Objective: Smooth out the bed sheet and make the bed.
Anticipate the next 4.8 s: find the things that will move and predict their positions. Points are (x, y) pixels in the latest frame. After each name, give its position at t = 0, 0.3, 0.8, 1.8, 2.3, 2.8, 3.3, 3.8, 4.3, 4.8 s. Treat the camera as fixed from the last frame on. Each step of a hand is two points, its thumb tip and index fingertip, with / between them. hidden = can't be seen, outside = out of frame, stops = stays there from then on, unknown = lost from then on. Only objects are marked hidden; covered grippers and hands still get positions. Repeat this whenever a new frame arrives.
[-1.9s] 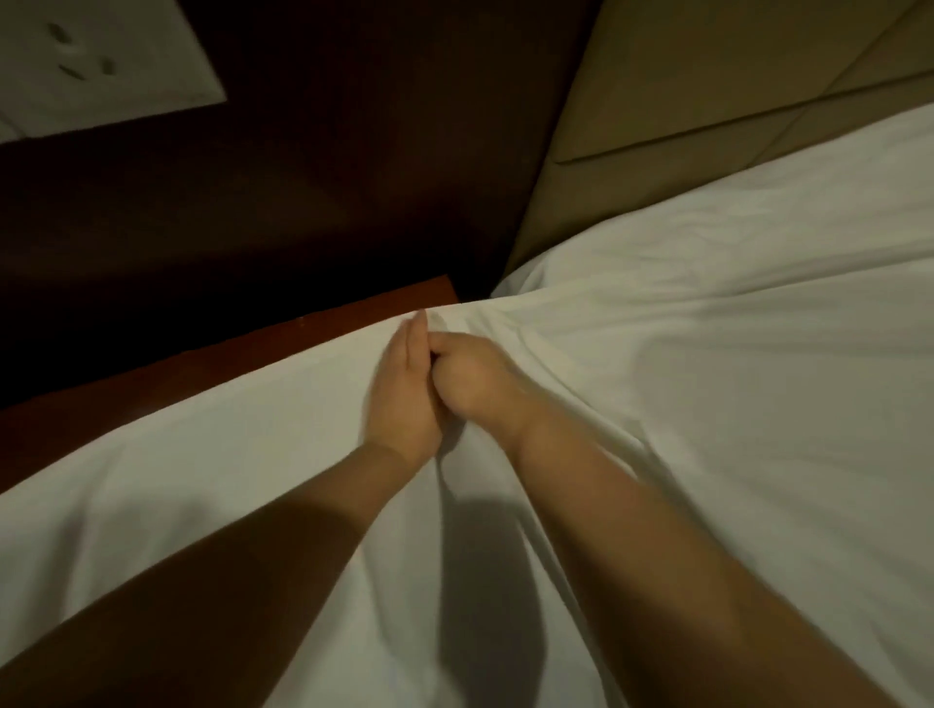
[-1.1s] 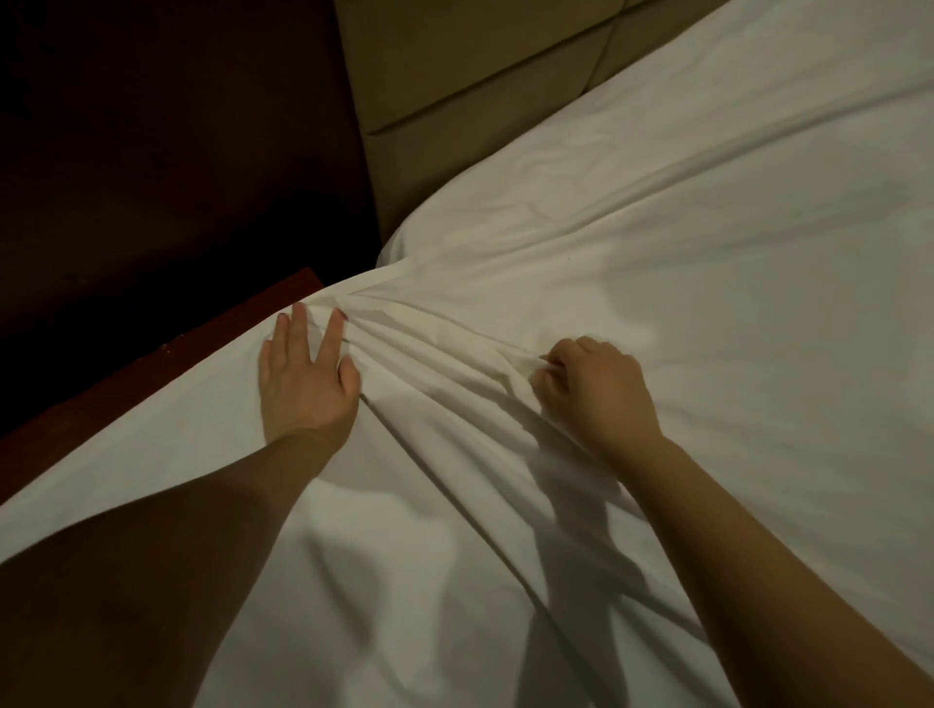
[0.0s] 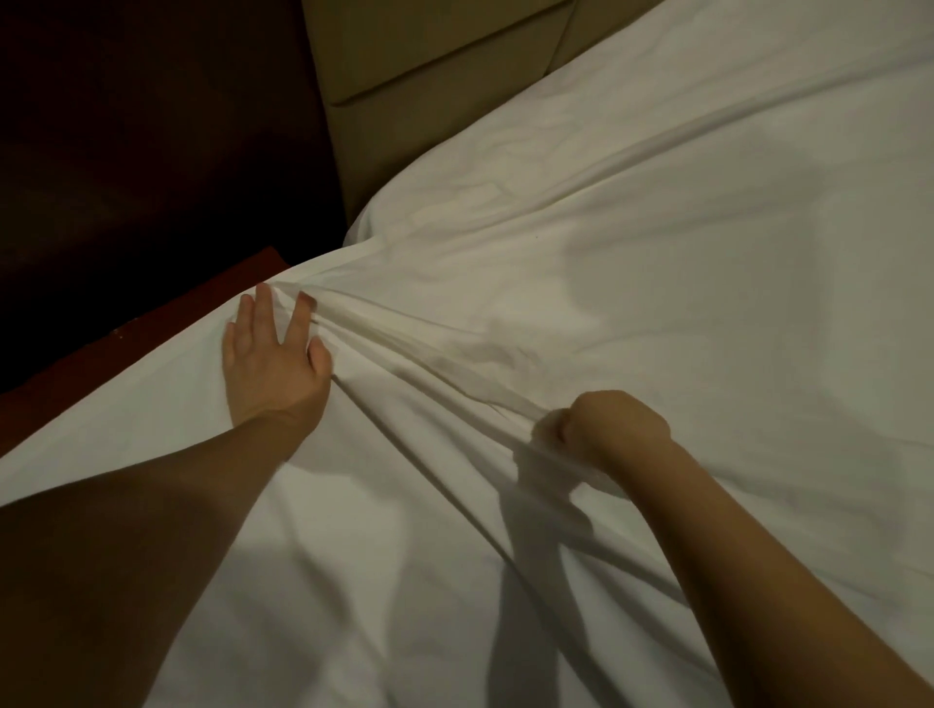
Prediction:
white bed sheet: (562, 350) (556, 319) (519, 296) (512, 300) (527, 285) (523, 274) (521, 281) (590, 231) (714, 181) (706, 169)
left hand: (315, 338)/(298, 295) (317, 332)/(296, 295) (312, 334)/(294, 300) (311, 338)/(294, 299) (312, 335)/(291, 293) (307, 340)/(288, 305) (308, 338)/(287, 300) (529, 193)/(543, 145) (550, 188)/(540, 169) (550, 186)/(526, 184)
right hand: (572, 416)/(580, 443) (635, 206)/(622, 218) (532, 171)/(531, 171) (534, 193)/(549, 177) (598, 111)/(598, 128) (556, 104)/(558, 118) (531, 168)/(554, 133) (535, 193)/(550, 154) (661, 97)/(642, 85) (648, 89)/(630, 96)

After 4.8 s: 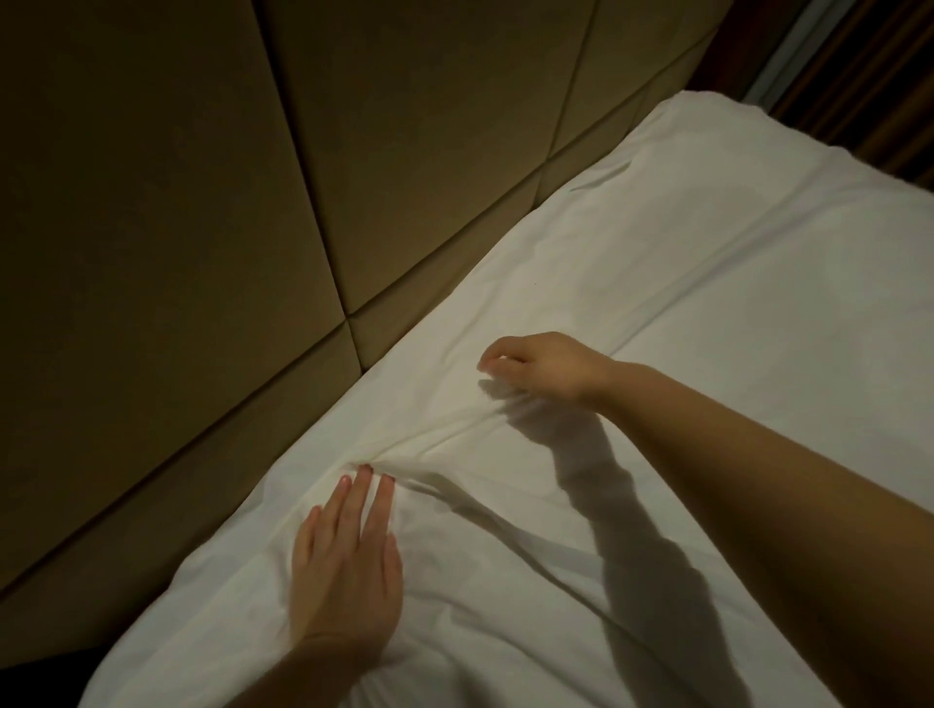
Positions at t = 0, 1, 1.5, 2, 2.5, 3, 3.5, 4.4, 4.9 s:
white bed sheet: (598, 438) (556, 453) (515, 476) (509, 493) (574, 504) (629, 488) (560, 417) (603, 444) (608, 457)
left hand: (395, 514)/(378, 490) (386, 534)/(380, 478) stops
right hand: (490, 362)/(478, 360) (482, 334)/(490, 290) (396, 405)/(424, 394) (401, 386)/(397, 359) (590, 570)/(581, 575) (688, 428)/(675, 407) (525, 285)/(527, 268) (642, 337)/(661, 326) (684, 372)/(698, 379)

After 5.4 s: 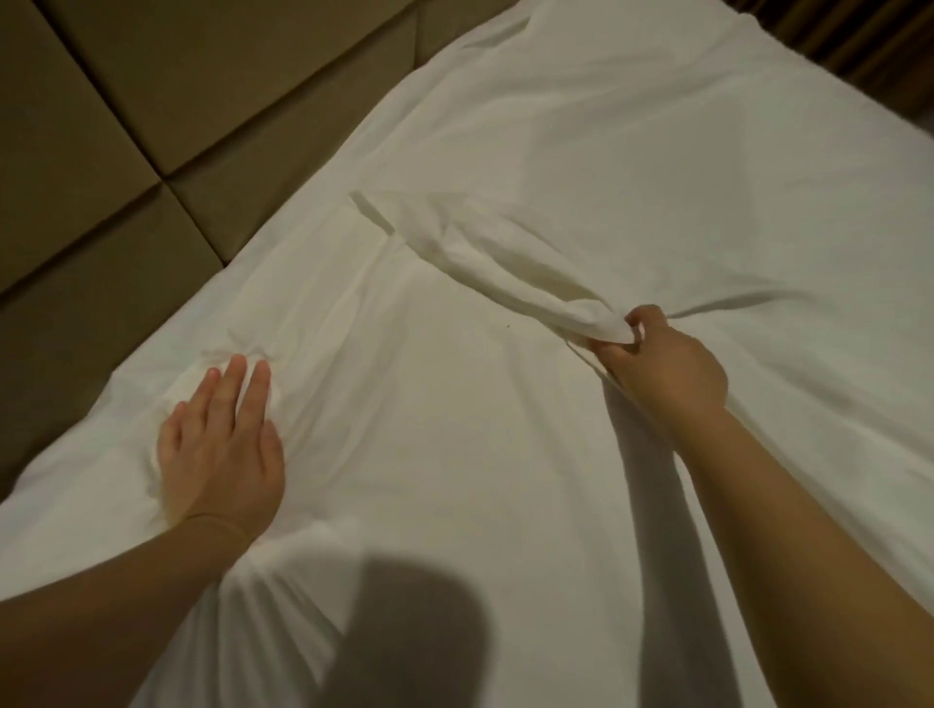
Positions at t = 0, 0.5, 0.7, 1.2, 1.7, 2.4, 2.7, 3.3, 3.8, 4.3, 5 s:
white bed sheet: (525, 365) (523, 294) (509, 293) (507, 423) outside outside outside hidden hidden hidden hidden
left hand: (269, 419)/(254, 371) (268, 418)/(254, 381) (266, 426)/(254, 383) (260, 421)/(257, 373) outside unknown
right hand: (605, 332)/(630, 327) (645, 84)/(647, 72) (558, 140)/(604, 74) (379, 451)/(394, 388) outside outside unknown

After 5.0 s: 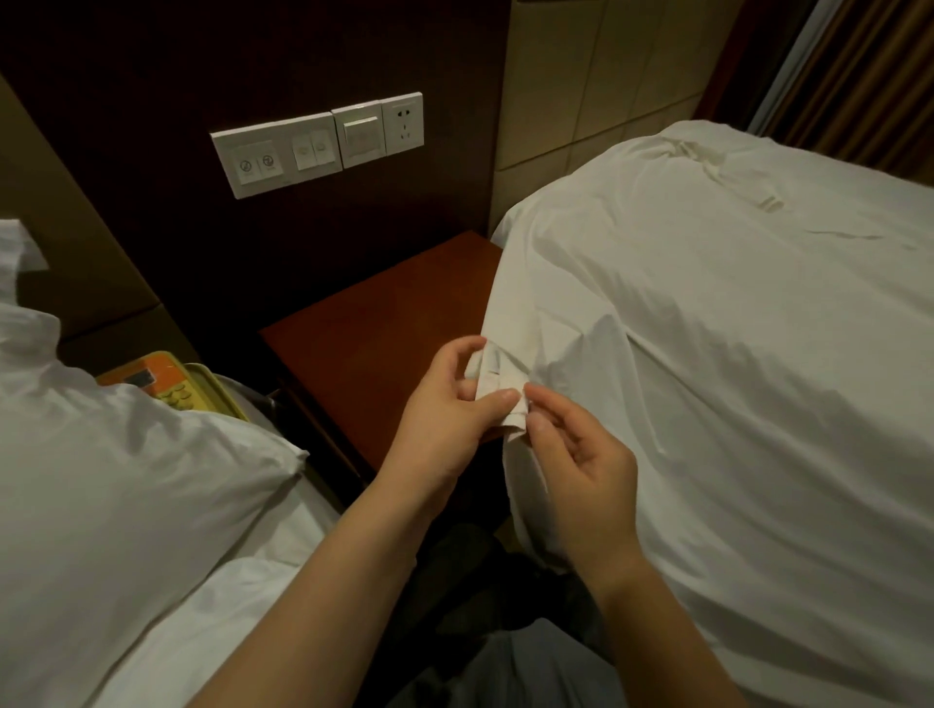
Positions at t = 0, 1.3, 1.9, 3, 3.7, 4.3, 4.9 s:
white bed sheet: (715, 358) (685, 350) (727, 357) (749, 364) (781, 365) (777, 367) (759, 375)
left hand: (516, 390)/(500, 336) (486, 389)/(503, 388) (476, 367)/(489, 372) (498, 360)/(513, 353) (511, 322)/(525, 314) (505, 345)/(513, 334) (479, 344)/(478, 342)
right hand: (523, 416)/(526, 381) (492, 416)/(507, 399) (495, 418)/(476, 389) (532, 395)/(503, 382) (583, 384)/(540, 373) (554, 398)/(514, 392) (576, 414)/(570, 426)

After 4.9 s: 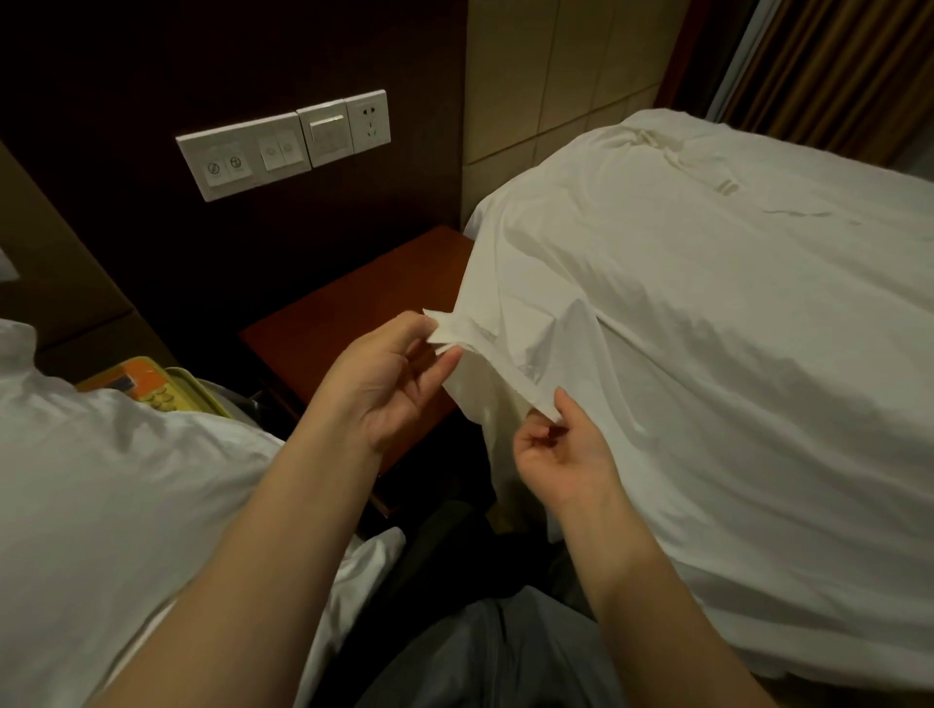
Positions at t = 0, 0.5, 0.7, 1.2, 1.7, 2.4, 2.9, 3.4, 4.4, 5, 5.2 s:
white bed sheet: (700, 336) (704, 334) (702, 337) (708, 331) (713, 333) (681, 349) (693, 348) (715, 344) (766, 374) (780, 378) (784, 381)
left hand: (449, 323)/(448, 321) (521, 268)/(525, 266) (520, 275)/(525, 273) (540, 276)/(541, 270) (551, 267)/(549, 263) (456, 430)/(463, 429) (446, 449)/(430, 450) (347, 335)/(368, 319) (572, 443)/(580, 462) (583, 376)/(583, 383) (603, 352)/(600, 359)
right hand: (546, 386)/(541, 397) (553, 362)/(527, 355) (577, 371)/(563, 381) (595, 366)/(599, 377) (573, 369)/(547, 368) (619, 407)/(607, 410) (587, 440)/(586, 439) (590, 439)/(590, 442) (599, 442)/(579, 437) (658, 465)/(632, 468) (665, 464)/(655, 452)

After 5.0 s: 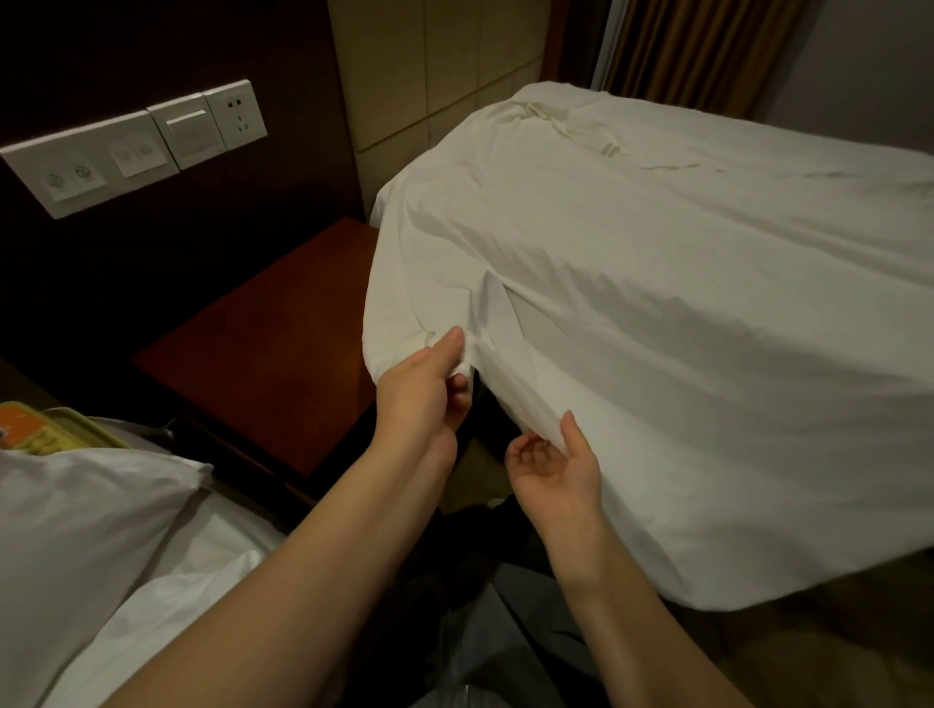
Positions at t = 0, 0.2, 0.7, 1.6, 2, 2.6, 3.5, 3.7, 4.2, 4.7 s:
white bed sheet: (635, 307) (635, 307) (636, 307) (688, 280) (725, 310) (791, 332) (757, 336) (755, 332) (741, 324) (732, 319)
left hand: (464, 334)/(467, 340) (478, 307)/(477, 314) (472, 337)/(464, 353) (550, 416)/(587, 455) (624, 436)/(639, 451) (658, 398)/(663, 411) (675, 386)/(682, 393) (663, 373)/(664, 376) (655, 384)/(659, 388) (635, 381)/(639, 382)
right hand: (556, 407)/(536, 415) (552, 402)/(551, 395) (563, 461)/(570, 457) (614, 419)/(620, 430) (627, 440)/(609, 436) (668, 471)/(665, 477) (656, 461)/(634, 436) (684, 461)/(671, 451) (694, 503)/(706, 515) (687, 505)/(675, 494)

